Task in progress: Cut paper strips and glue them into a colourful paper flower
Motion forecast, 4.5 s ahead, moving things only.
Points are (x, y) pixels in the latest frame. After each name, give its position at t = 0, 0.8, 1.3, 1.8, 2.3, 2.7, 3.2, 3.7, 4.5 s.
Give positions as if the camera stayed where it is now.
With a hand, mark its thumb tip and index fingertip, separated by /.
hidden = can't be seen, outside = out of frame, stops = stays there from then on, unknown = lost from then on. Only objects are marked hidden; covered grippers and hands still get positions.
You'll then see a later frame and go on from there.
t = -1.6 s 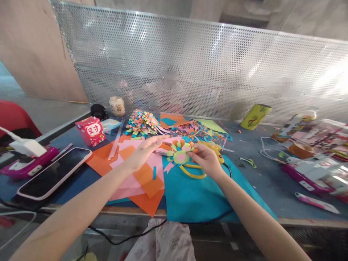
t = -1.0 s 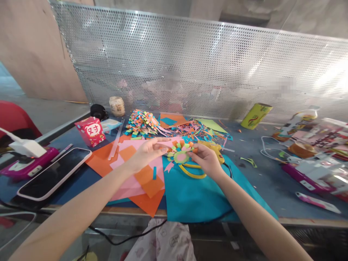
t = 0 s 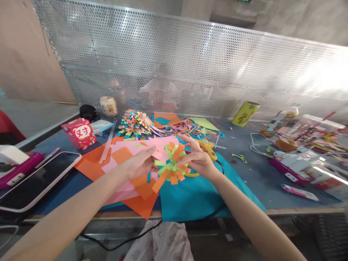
colourful paper flower: (172, 165) (164, 151) (159, 146) (156, 143) (156, 143) (156, 142) (155, 142) (156, 142) (171, 159)
yellow hot glue gun: (207, 148) (202, 144) (192, 133) (179, 140) (176, 142) (177, 141) (177, 142) (176, 141) (200, 142)
left hand: (162, 148)/(161, 155) (160, 150)/(154, 150) (155, 146)/(150, 147) (154, 144)/(147, 145) (154, 144)/(148, 145) (152, 144)/(147, 145) (152, 144)/(148, 144) (154, 145)/(148, 147) (165, 159)/(162, 158)
right hand: (182, 160)/(177, 165) (200, 148)/(209, 148) (190, 144)/(196, 134) (185, 148)/(184, 142) (186, 148)/(183, 144) (188, 148)/(184, 144) (189, 148)/(184, 144) (190, 147)/(184, 143) (182, 153)/(183, 136)

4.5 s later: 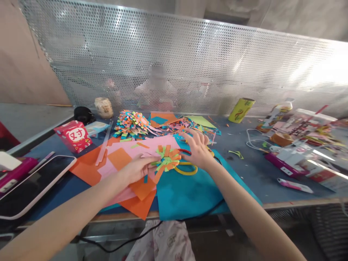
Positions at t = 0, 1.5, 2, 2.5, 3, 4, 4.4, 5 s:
colourful paper flower: (167, 159) (174, 160) (174, 159) (173, 159) (173, 158) (169, 154) stops
left hand: (161, 159)/(158, 158) (161, 168)/(167, 160) (160, 167)/(167, 159) (162, 165)/(165, 152) (161, 164)/(165, 155) (155, 148)/(153, 138) (157, 150)/(154, 142) (157, 150)/(155, 143)
right hand: (178, 152)/(179, 135) (189, 156)/(177, 155) (188, 155)/(178, 153) (189, 155)/(178, 153) (189, 156)/(178, 153) (178, 157)/(184, 160) (176, 158)/(187, 162) (176, 159)/(186, 162)

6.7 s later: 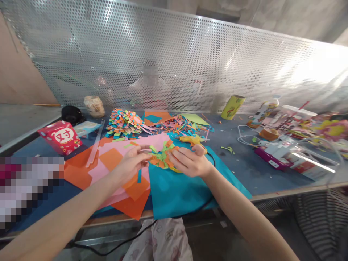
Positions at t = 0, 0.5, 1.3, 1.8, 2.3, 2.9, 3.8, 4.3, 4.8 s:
colourful paper flower: (163, 156) (163, 155) (161, 155) (161, 154) (172, 139) (164, 156) (161, 158) (164, 152) (161, 146)
left hand: (152, 155)/(150, 147) (151, 150)/(151, 145) (153, 153)/(149, 147) (151, 151)/(149, 149) (150, 153)/(147, 144) (151, 152)/(152, 148) (149, 149)/(149, 148) (152, 150)/(152, 146) (150, 153)/(149, 155)
right hand: (174, 156)/(169, 159) (176, 152)/(171, 153) (172, 154)/(168, 156) (175, 153)/(167, 154) (178, 142)/(178, 144) (170, 158)/(172, 158) (167, 161)/(170, 161) (170, 154)/(170, 155) (177, 142)/(173, 141)

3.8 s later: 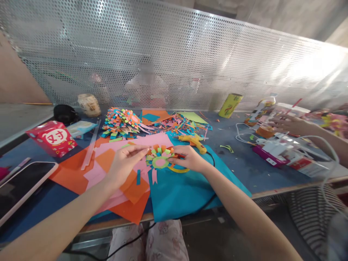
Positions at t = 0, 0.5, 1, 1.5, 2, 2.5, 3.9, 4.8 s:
colourful paper flower: (160, 158) (163, 152) (160, 146) (158, 155) (159, 159) stops
yellow hot glue gun: (193, 141) (193, 141) (191, 140) (190, 139) (194, 125) (187, 130) (172, 136) (173, 137)
orange paper strip: (133, 144) (133, 144) (133, 144) (133, 144) (133, 144) hidden (143, 153) (143, 152)
left hand: (148, 150)/(148, 148) (151, 151)/(151, 146) (149, 154)/(148, 156) (145, 157)/(152, 157) (135, 151)/(137, 139) (134, 151)/(140, 146) (149, 155)/(146, 156) (147, 156)/(146, 157)
right hand: (166, 161)/(169, 161) (170, 154)/(170, 155) (176, 142)/(173, 141) (188, 142)/(195, 139) (191, 132)/(199, 127) (185, 136)/(192, 131) (174, 145)/(178, 138) (176, 145)/(178, 139)

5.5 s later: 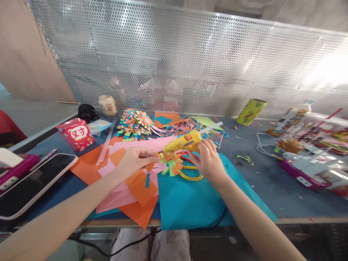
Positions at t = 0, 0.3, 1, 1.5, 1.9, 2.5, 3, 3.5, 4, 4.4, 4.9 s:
colourful paper flower: (171, 164) (169, 163) (168, 163) (176, 153) (175, 159) (175, 159) (179, 152) (174, 174) (172, 173) (171, 172) (172, 170)
yellow hot glue gun: (185, 142) (190, 135) (204, 146) stops
orange paper strip: (154, 155) (154, 156) (153, 155) (155, 149) (151, 150) (153, 153) (149, 162) (146, 173) hidden hidden hidden
left hand: (161, 159)/(157, 161) (158, 155)/(157, 158) (152, 154)/(155, 153) (151, 149)/(151, 147) (158, 151)/(160, 150) (161, 153)/(161, 155) (146, 135)/(157, 145) (160, 166)/(153, 161) (163, 171)/(157, 158) (162, 171)/(156, 159) (162, 168)/(153, 158)
right hand: (188, 151)/(191, 146) (192, 145)/(197, 138) (179, 161)/(171, 156) (186, 149)/(186, 151) (184, 154)/(182, 155) (184, 154)/(183, 155) (188, 152)/(185, 153) (185, 183)/(179, 185) (183, 186)/(176, 184) stops

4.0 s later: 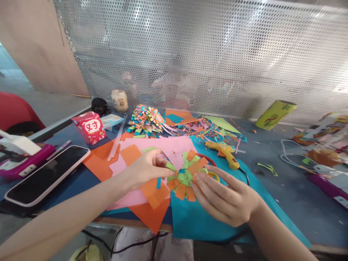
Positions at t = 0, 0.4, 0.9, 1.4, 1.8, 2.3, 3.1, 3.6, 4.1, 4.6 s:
colourful paper flower: (185, 177) (185, 176) (186, 174) (186, 168) (182, 155) (171, 141) (167, 141) stops
yellow hot glue gun: (223, 151) (223, 151) (223, 151) (223, 151) (223, 151) (223, 147) (202, 140) (198, 143) stops
orange paper strip: hidden hidden hidden (167, 177) (167, 175) (167, 160) stops
left hand: (178, 175)/(171, 160) (177, 174)/(170, 160) (178, 171)/(167, 160) (173, 157)/(167, 156) (171, 157)/(169, 155) (163, 147)/(161, 145) (165, 147)/(161, 148) stops
right hand: (201, 194)/(192, 190) (199, 194)/(192, 192) (199, 192)/(192, 190) (211, 179)/(195, 173) (216, 147)/(216, 140) (222, 150)/(232, 151) (207, 152)/(210, 143) (209, 154)/(205, 149) stops

